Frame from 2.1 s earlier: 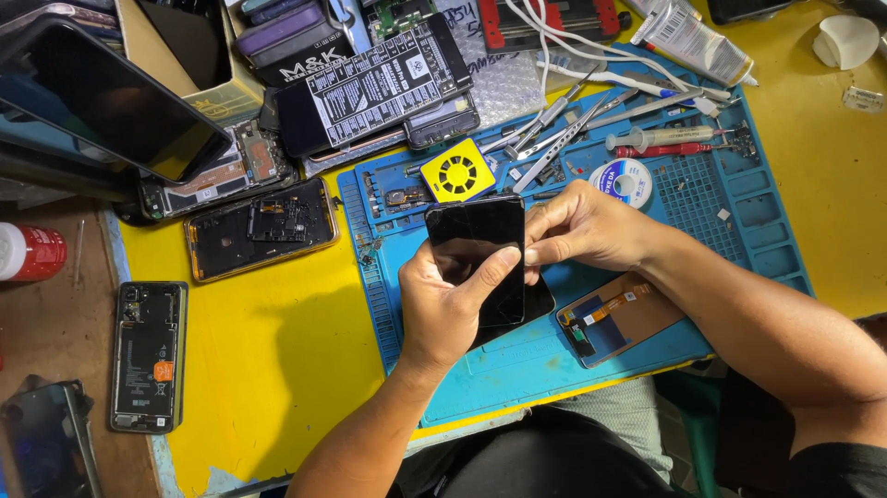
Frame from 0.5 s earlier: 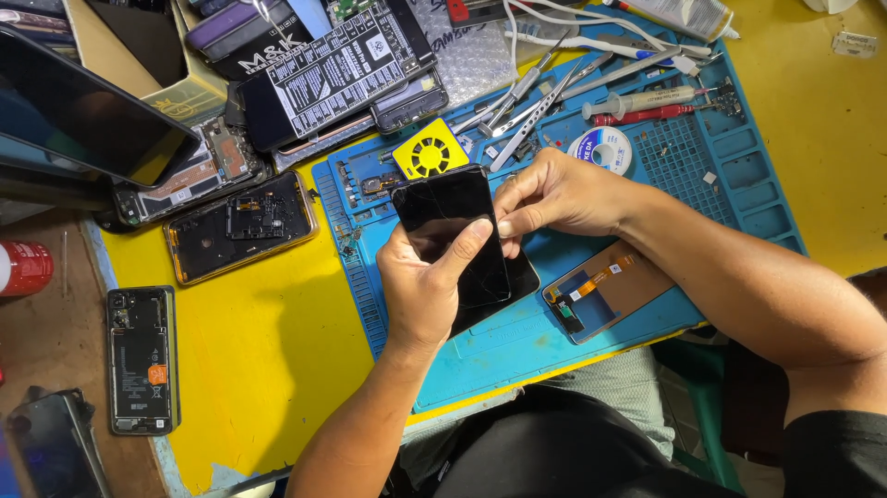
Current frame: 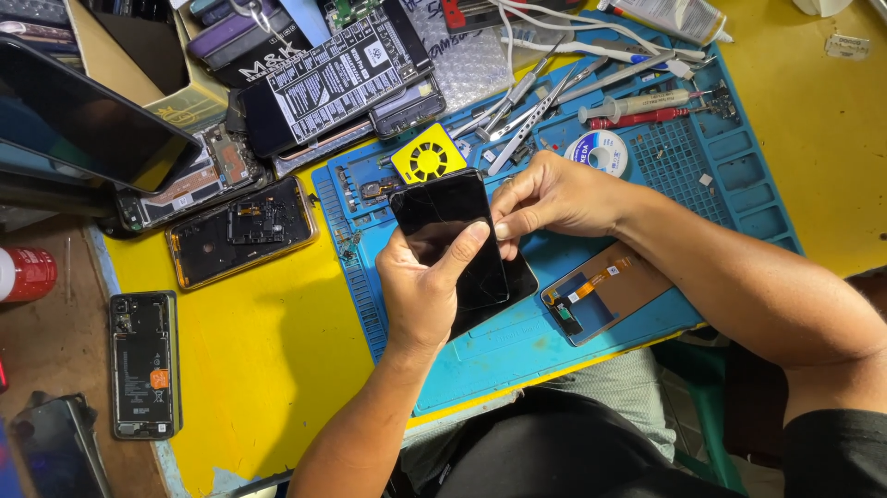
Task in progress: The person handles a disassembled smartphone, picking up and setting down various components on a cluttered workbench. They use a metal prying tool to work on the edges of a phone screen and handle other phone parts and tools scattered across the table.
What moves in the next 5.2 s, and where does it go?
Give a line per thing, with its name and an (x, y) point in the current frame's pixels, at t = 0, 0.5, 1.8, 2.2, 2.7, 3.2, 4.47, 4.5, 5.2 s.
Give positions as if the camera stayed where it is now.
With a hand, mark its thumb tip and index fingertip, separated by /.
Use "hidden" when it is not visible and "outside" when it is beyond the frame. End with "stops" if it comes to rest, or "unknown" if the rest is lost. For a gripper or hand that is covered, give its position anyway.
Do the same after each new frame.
black smartphone with cracked screen: (449, 241) (450, 241) (460, 247) (459, 244) (459, 244) (458, 244) (456, 243) (455, 243) (468, 250)
right hand: (498, 238)/(489, 235) (498, 238)/(489, 236) (504, 237)/(495, 236) (504, 237)/(495, 237) (502, 236)/(495, 237) (503, 235)/(490, 235) (502, 236)/(488, 233) (501, 235)/(488, 234) (505, 233)/(521, 242)

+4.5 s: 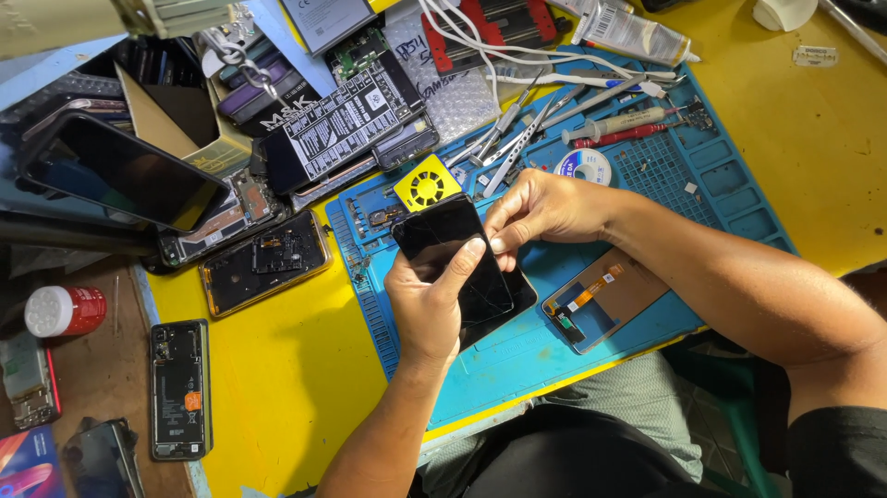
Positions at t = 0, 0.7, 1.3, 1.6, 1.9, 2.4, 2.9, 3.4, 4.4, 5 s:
black smartphone with cracked screen: (452, 260) (465, 266) (465, 261) (462, 267) (418, 260) (380, 207) (313, 206) (312, 207) (333, 210) (313, 218)
white charging cable: (507, 58) (507, 58) (507, 58) (507, 58) (507, 58) (488, 54) (460, 26) (492, 39) (487, 73) (476, 102)
left hand: (485, 243)/(466, 235) (476, 249)/(472, 247) (460, 269)/(448, 240) (469, 255)/(456, 239) (420, 225)/(408, 211) (428, 228)/(419, 209) (355, 218)/(340, 189) (357, 218)/(352, 192) (343, 220)/(355, 205) (344, 228)/(332, 194)
right hand: (494, 251)/(482, 250) (499, 248)/(515, 257) (510, 232)/(505, 240) (500, 239)/(520, 241) (466, 260)/(453, 229) (512, 125)/(504, 112) (511, 37)/(511, 46) (566, 70)/(569, 54) (470, 186)/(452, 181) (428, 242)/(406, 229)

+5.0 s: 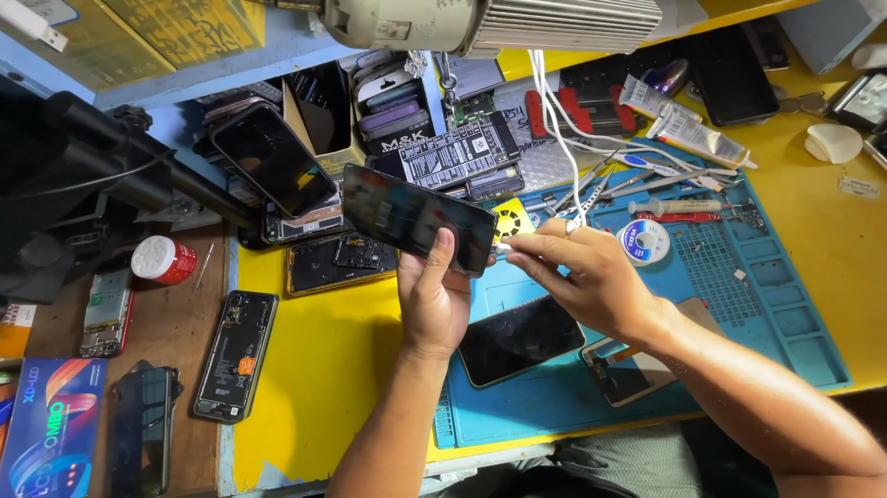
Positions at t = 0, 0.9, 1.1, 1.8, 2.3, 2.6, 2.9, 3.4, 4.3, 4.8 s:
black smartphone with cracked screen: (419, 219) (429, 224) (418, 228) (440, 221) (446, 232) (445, 228) (448, 229) (466, 243) (462, 241) (458, 238)
white charging cable: (570, 159) (592, 156) (592, 153) (571, 140) (565, 121) (568, 118) (572, 125) (582, 139) (580, 130) (573, 127)
left hand: (444, 231)/(435, 205) (451, 233)/(446, 212) (460, 238)/(443, 213) (500, 242)/(478, 220) (492, 250)/(496, 243) (490, 246)/(495, 247) (494, 248)/(498, 259) (513, 257)/(513, 249) (509, 255)/(511, 259) (503, 251)/(499, 287)
right hand: (516, 254)/(501, 239) (523, 254)/(514, 263) (525, 252)/(516, 262) (514, 252)/(510, 254) (531, 259)/(530, 244) (532, 257)/(531, 243) (533, 261)/(532, 249) (547, 265)/(551, 257) (545, 264)/(548, 255) (544, 266)/(544, 250)

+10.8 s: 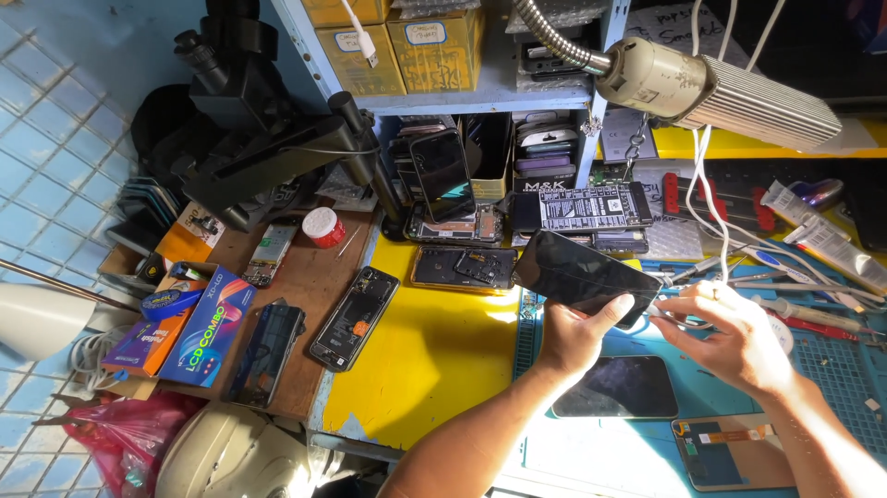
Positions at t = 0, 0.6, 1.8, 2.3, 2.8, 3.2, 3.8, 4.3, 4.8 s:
black smartphone with cracked screen: (586, 279) (587, 279) (584, 278) (573, 286) (555, 285) (576, 282) (584, 283) (583, 288) (572, 290)
white charging cable: (715, 213) (717, 214) (716, 213) (736, 227) (746, 226) (751, 226) (745, 225) stops
left hand: (628, 298)/(627, 294) (628, 297)/(627, 295) (626, 296)/(623, 291) (631, 311)/(609, 284) (603, 327)/(593, 308) (628, 308)/(620, 295) (644, 299)/(630, 305) (640, 318)/(632, 312) (625, 323)/(616, 312)
right hand: (654, 325)/(656, 307) (654, 325)/(655, 307) (654, 323)/(655, 307) (665, 316)/(667, 308) (673, 312)/(672, 301) (673, 315)/(671, 304) (679, 321)/(677, 304) (679, 320)/(678, 311) (683, 319)/(679, 311)

